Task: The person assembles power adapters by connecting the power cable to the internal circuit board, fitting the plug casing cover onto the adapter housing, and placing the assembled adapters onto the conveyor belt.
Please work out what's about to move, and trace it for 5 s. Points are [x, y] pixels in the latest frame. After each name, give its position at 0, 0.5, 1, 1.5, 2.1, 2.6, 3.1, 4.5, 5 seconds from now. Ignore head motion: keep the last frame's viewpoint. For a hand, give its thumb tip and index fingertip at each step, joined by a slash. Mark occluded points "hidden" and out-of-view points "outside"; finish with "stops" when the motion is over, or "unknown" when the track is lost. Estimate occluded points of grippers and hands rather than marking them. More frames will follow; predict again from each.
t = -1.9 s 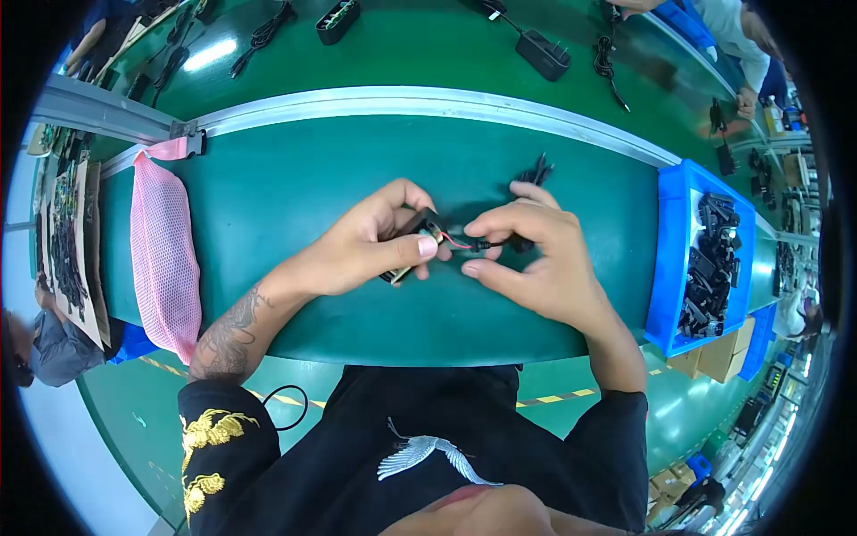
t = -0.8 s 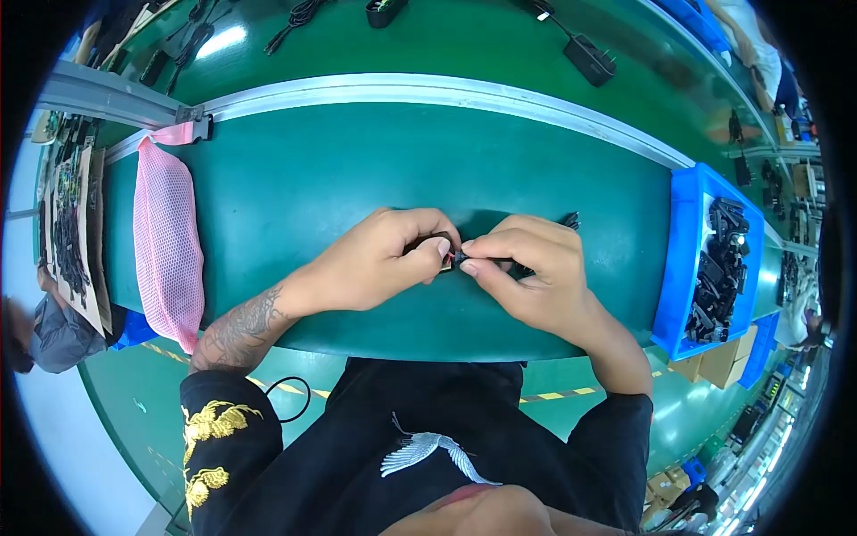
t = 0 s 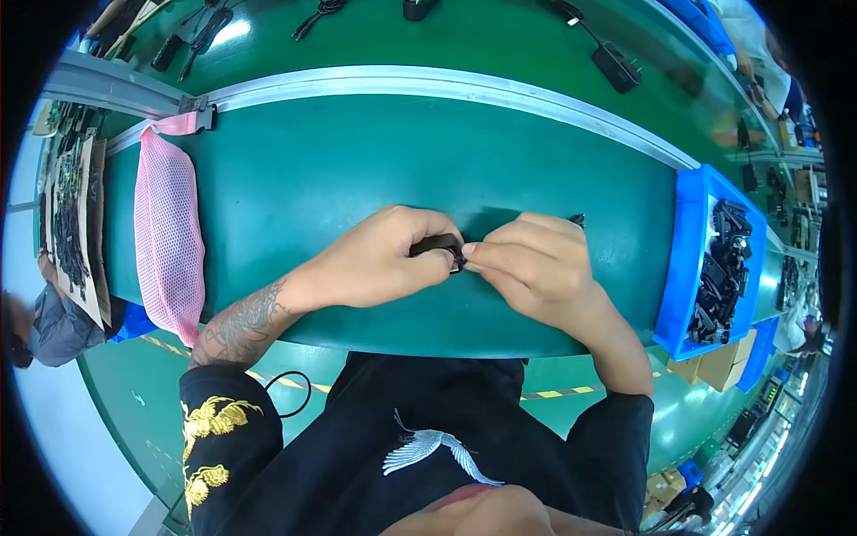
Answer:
black power adapter housing with cable: [437, 249] [436, 250] [442, 260] [434, 275] [439, 252] [446, 236] [448, 230] [389, 182] [400, 169]
black plug cover with prongs: hidden hidden hidden hidden hidden hidden hidden [455, 207] [441, 184]
left hand: [442, 261]/[450, 259] [440, 264]/[454, 238] [456, 267]/[453, 278] [456, 257]/[451, 286] [450, 271]/[460, 247] [442, 247]/[449, 204] [432, 218]/[441, 187] [421, 192]/[393, 149] [417, 184]/[412, 134]
right hand: [478, 267]/[476, 254] [488, 265]/[480, 253] [478, 269]/[479, 248] [475, 272]/[476, 256] [479, 271]/[479, 261] [477, 262]/[476, 243] [548, 288]/[562, 267] [452, 241]/[485, 207] [448, 218]/[446, 165]

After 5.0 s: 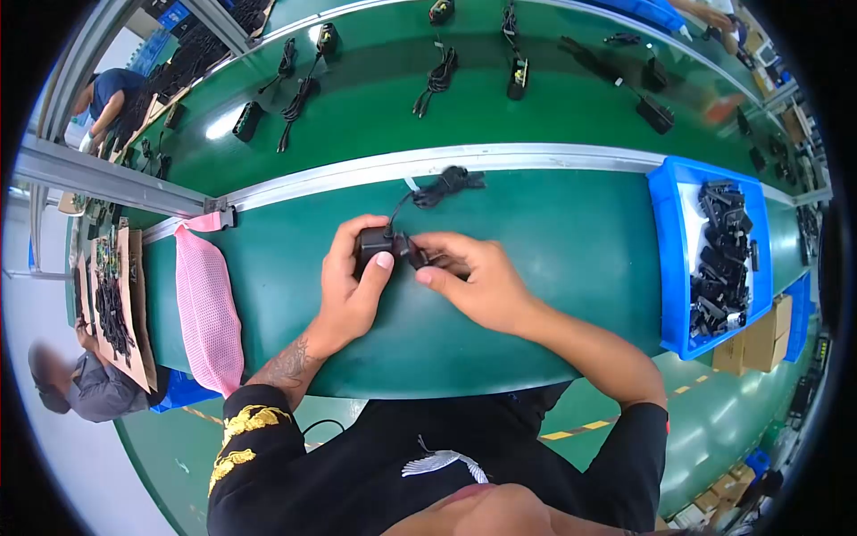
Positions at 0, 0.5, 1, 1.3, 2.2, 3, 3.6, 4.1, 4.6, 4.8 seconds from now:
black power adapter housing with cable: [375, 247] [381, 260] [379, 261] [381, 267] [374, 281] [387, 290] [412, 272] [441, 197] [481, 80] [484, 91]
black plug cover with prongs: [411, 252] [406, 267] [403, 270] [402, 274] [395, 282] [406, 317] [418, 296] [457, 213] [487, 76] [489, 88]
left hand: [389, 257]/[380, 217] [390, 262]/[387, 232] [386, 261]/[388, 231] [390, 269]/[390, 237] [408, 284]/[390, 255] [400, 306]/[417, 282] [407, 303]/[407, 241] [399, 260]/[393, 218] [404, 265]/[410, 247] [407, 271]/[412, 252]
right hand: [420, 278]/[414, 236] [410, 287]/[399, 262] [407, 291]/[396, 266] [404, 297]/[398, 267] [399, 312]/[397, 287] [396, 354]/[385, 308] [430, 300]/[426, 247] [447, 229]/[453, 175] [482, 71]/[506, 89] [481, 101]/[509, 96]

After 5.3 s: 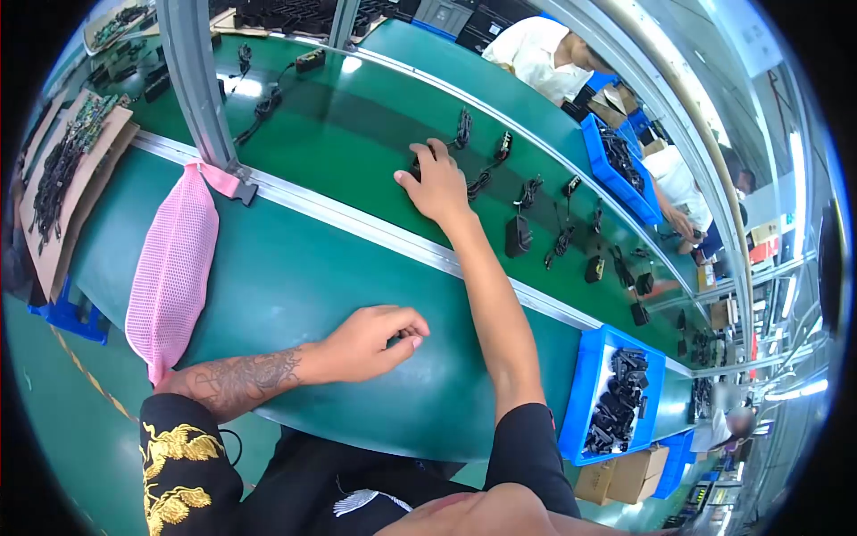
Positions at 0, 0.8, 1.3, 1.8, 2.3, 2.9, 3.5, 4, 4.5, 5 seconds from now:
black power adapter housing with cable: [416, 169] [419, 374] [420, 334] [416, 345] [412, 356] [409, 355] [410, 356] [412, 355] [424, 352] [418, 352]
left hand: [415, 341]/[420, 332] [416, 376]/[428, 376] [412, 345]/[422, 321] [412, 357]/[423, 342] [402, 360]/[408, 364] [405, 365]/[406, 358] [402, 366]/[407, 349] [401, 368]/[407, 353] [413, 372]/[428, 334] [404, 366]/[413, 339]
right hand: [401, 176]/[416, 147] [414, 395]/[440, 346] [450, 353]/[463, 346] [434, 366]/[443, 357] [425, 374]/[433, 367] [430, 372]/[431, 363] [432, 371]/[430, 364] [434, 370]/[435, 361] stops

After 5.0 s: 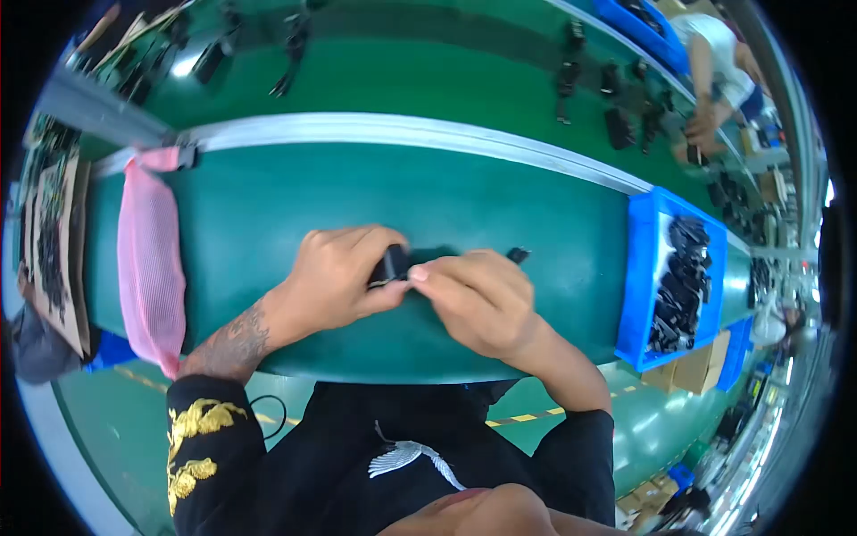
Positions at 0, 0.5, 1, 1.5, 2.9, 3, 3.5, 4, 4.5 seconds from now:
black power adapter housing with cable: [390, 267] [536, 317] [445, 294] [416, 259] [422, 239] [431, 240] [424, 245] [409, 256] [380, 269]
black plug cover with prongs: hidden hidden hidden [625, 281] [427, 253] [429, 254] [427, 249] [433, 263] [402, 275]
left hand: [394, 282]/[395, 246] [387, 247]/[384, 214] [381, 250]/[382, 215] [373, 223]/[372, 182] [395, 238]/[389, 194] [394, 242]/[389, 195] [391, 235]/[389, 193] [402, 261]/[391, 214] [401, 262]/[375, 239]
right hand: [434, 286]/[417, 270] [472, 281]/[463, 266] [702, 300]/[703, 296] [619, 278]/[618, 255] [401, 271]/[395, 228] [397, 274]/[390, 235] [399, 265]/[392, 230] [390, 278]/[392, 243] [382, 296]/[386, 272]

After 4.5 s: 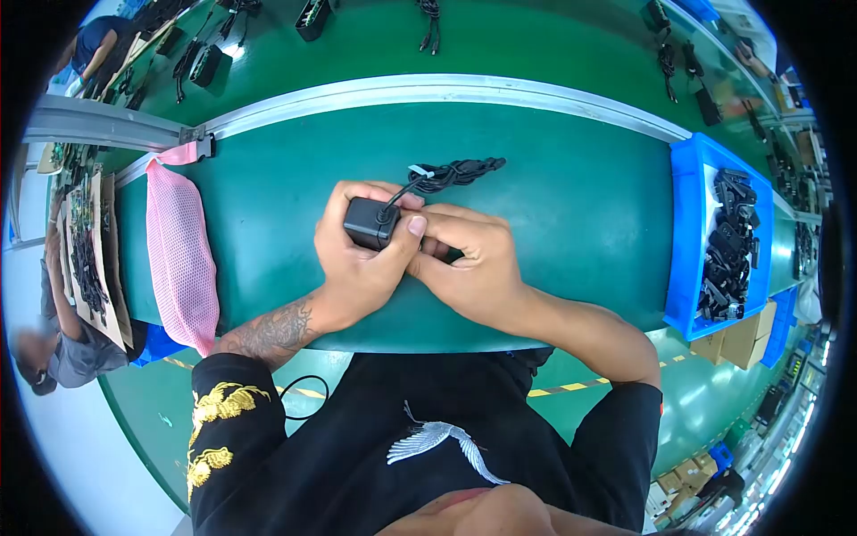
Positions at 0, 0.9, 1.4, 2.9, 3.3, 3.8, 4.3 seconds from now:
black power adapter housing with cable: [370, 222] [388, 221] [512, 72] hidden hidden [667, 85] [667, 85]
black plug cover with prongs: [395, 228] [421, 245] [537, 82] hidden hidden [675, 78] [675, 78]
black power adapter housing with cable: outside outside outside outside [368, 53] [485, 149] [430, 110]
left hand: [417, 220]/[388, 198] [391, 222]/[425, 185] [368, 194]/[416, 167] [418, 216]/[429, 212] [416, 221]/[436, 220] unknown
right hand: [401, 258]/[404, 233] [402, 280]/[391, 214] [499, 84]/[487, 74] outside [493, 30]/[469, 16] [490, 148]/[482, 117] [489, 147]/[476, 110]

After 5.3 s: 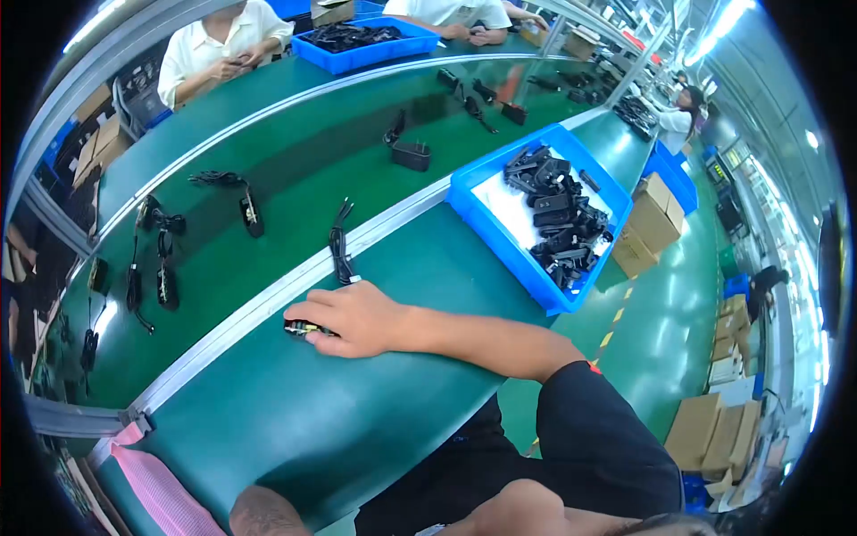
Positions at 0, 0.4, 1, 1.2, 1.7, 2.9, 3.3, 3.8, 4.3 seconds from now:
left hand: outside outside outside outside outside outside outside outside/[326, 530] outside/[273, 513]

